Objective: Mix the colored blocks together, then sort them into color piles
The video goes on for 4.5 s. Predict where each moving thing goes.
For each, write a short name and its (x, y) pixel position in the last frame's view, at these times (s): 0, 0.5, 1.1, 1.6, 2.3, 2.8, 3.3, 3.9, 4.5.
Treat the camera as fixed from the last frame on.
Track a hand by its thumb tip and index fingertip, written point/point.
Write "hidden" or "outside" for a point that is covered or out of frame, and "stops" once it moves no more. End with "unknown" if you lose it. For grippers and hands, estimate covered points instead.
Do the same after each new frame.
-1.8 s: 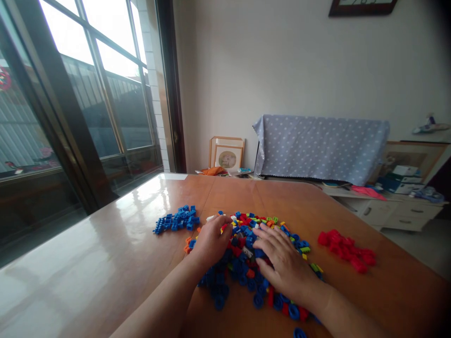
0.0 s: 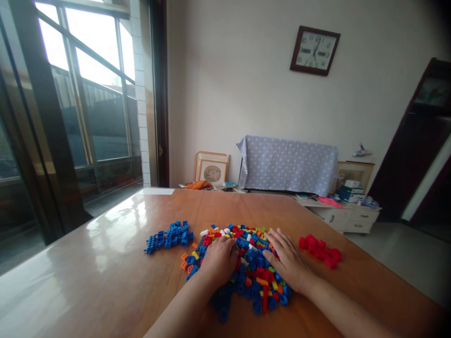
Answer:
small blue block: hidden hidden hidden (201, 218) (163, 232) hidden hidden hidden hidden
left hand: (237, 251)/(241, 249) (239, 252)/(243, 248) (250, 263)/(251, 256) (203, 219)/(201, 224) (166, 230)/(171, 227) (205, 221)/(203, 226) (239, 254)/(243, 243) (226, 233)/(227, 232) (180, 226)/(179, 225)
right hand: (267, 254)/(266, 235) (266, 229)/(264, 223) (264, 238)/(260, 241) (267, 238)/(262, 238) (267, 238)/(264, 238) (267, 240)/(262, 238) (256, 260)/(250, 247) (257, 253)/(251, 247) (259, 248)/(255, 243)

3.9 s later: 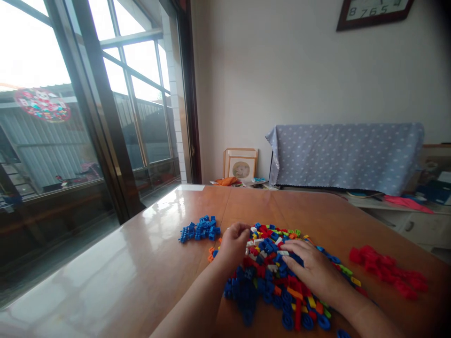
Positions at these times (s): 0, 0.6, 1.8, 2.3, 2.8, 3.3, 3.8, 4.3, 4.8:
pile of mixed colored blocks: (276, 272) (276, 272) (274, 270) (276, 270) (279, 272) (280, 273) (293, 279) (295, 275) (290, 273)
left hand: (251, 232)/(251, 231) (207, 220)/(206, 219) (222, 215)/(223, 226) (244, 223)/(245, 229) (244, 218)/(257, 222) (217, 210)/(228, 217) (250, 261)/(244, 260) (273, 316)/(255, 260) (259, 277)/(252, 260)
right hand: (286, 257)/(280, 250) (289, 253)/(285, 246) (295, 249)/(288, 243) (297, 249)/(288, 244) (298, 248)/(288, 242) (298, 249)/(288, 244) (304, 246)/(293, 240) stops

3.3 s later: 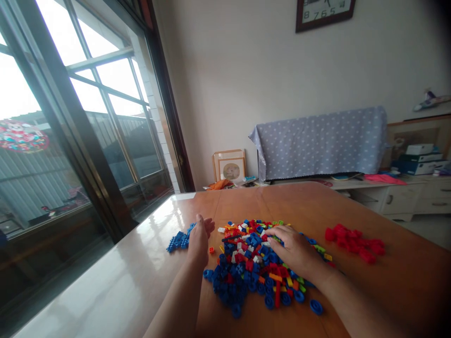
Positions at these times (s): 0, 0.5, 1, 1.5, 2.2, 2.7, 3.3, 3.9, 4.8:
pile of mixed colored blocks: (257, 263) (267, 266) (271, 262) stops
left hand: (201, 217)/(213, 221) (230, 257)/(228, 258) (253, 301)/(238, 256) (243, 270)/(237, 256) (250, 236)/(246, 231) (258, 215)/(260, 221) (244, 227)/(244, 227) (253, 248)/(256, 239) (261, 240)/(263, 233)
right hand: (272, 239)/(265, 236) (276, 235)/(269, 232) (277, 234)/(270, 231) (276, 235)/(269, 231) (276, 233)/(269, 230) (280, 230)/(273, 226) (285, 230)/(276, 225) (269, 247)/(258, 235) (289, 237)/(278, 230)

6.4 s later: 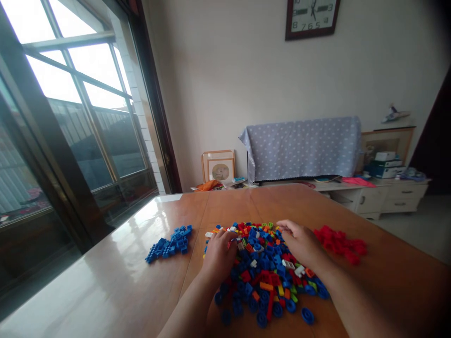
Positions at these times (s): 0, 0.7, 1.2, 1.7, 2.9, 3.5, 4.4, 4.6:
left hand: (234, 243)/(239, 239) (234, 236)/(231, 229) (226, 235)/(225, 233) (219, 234)/(220, 234) (227, 232)/(231, 234) (211, 223)/(221, 226) (233, 248)/(234, 245) (222, 230)/(221, 227)
right hand: (284, 232)/(276, 225) (263, 253)/(262, 234) (253, 256)/(253, 242) (243, 245)/(243, 239) (260, 244)/(255, 242) (251, 269)/(245, 259) (262, 239)/(259, 239) (264, 238)/(260, 237)

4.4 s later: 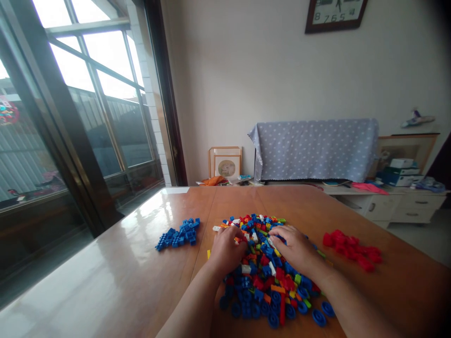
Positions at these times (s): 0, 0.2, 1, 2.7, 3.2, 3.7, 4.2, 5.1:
pile of mixed colored blocks: (268, 269) (266, 269) (268, 267) (269, 263) (269, 263) (268, 263) (273, 262) (277, 262)
left hand: (243, 243)/(245, 240) (233, 225)/(232, 222) (248, 232)/(241, 229) (247, 233)/(246, 234) (221, 216)/(221, 219) (203, 212)/(205, 216) (214, 217)/(215, 222) (238, 237)/(238, 236)
right hand: (273, 237)/(269, 237) (275, 236)/(270, 235) (275, 238)/(267, 227) (356, 232)/(350, 228) (322, 231)/(318, 225) (221, 304)/(207, 291) (219, 285)/(216, 280) (253, 314)/(240, 269)

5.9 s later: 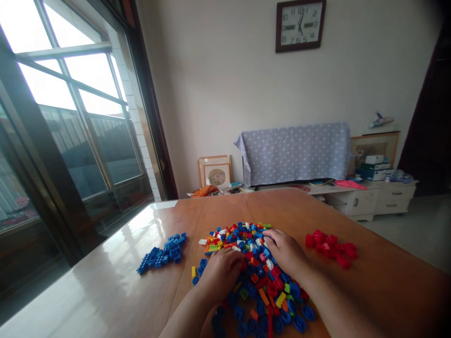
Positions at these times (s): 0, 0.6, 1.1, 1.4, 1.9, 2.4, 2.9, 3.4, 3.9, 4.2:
pile of mixed colored blocks: (254, 277) (253, 275) (248, 265) (251, 270) (250, 277) (254, 274) (254, 273) (253, 279) (255, 283) (257, 282)
left hand: (239, 265)/(248, 262) (242, 240)/(241, 237) (251, 221)/(244, 223) (253, 232)/(248, 232) (257, 253)/(260, 249) (255, 225)/(253, 226) (271, 228)/(263, 224) (267, 238)/(266, 238) (241, 262)/(245, 260) (224, 255)/(228, 254)
right hand: (268, 238)/(262, 234) (274, 237)/(266, 234) (272, 239)/(266, 233) (271, 241)/(266, 237) (276, 239)/(268, 236) (283, 226)/(276, 223) (283, 226)/(275, 225) (279, 229)/(271, 228) (274, 232)/(269, 233) (273, 233)/(270, 233)

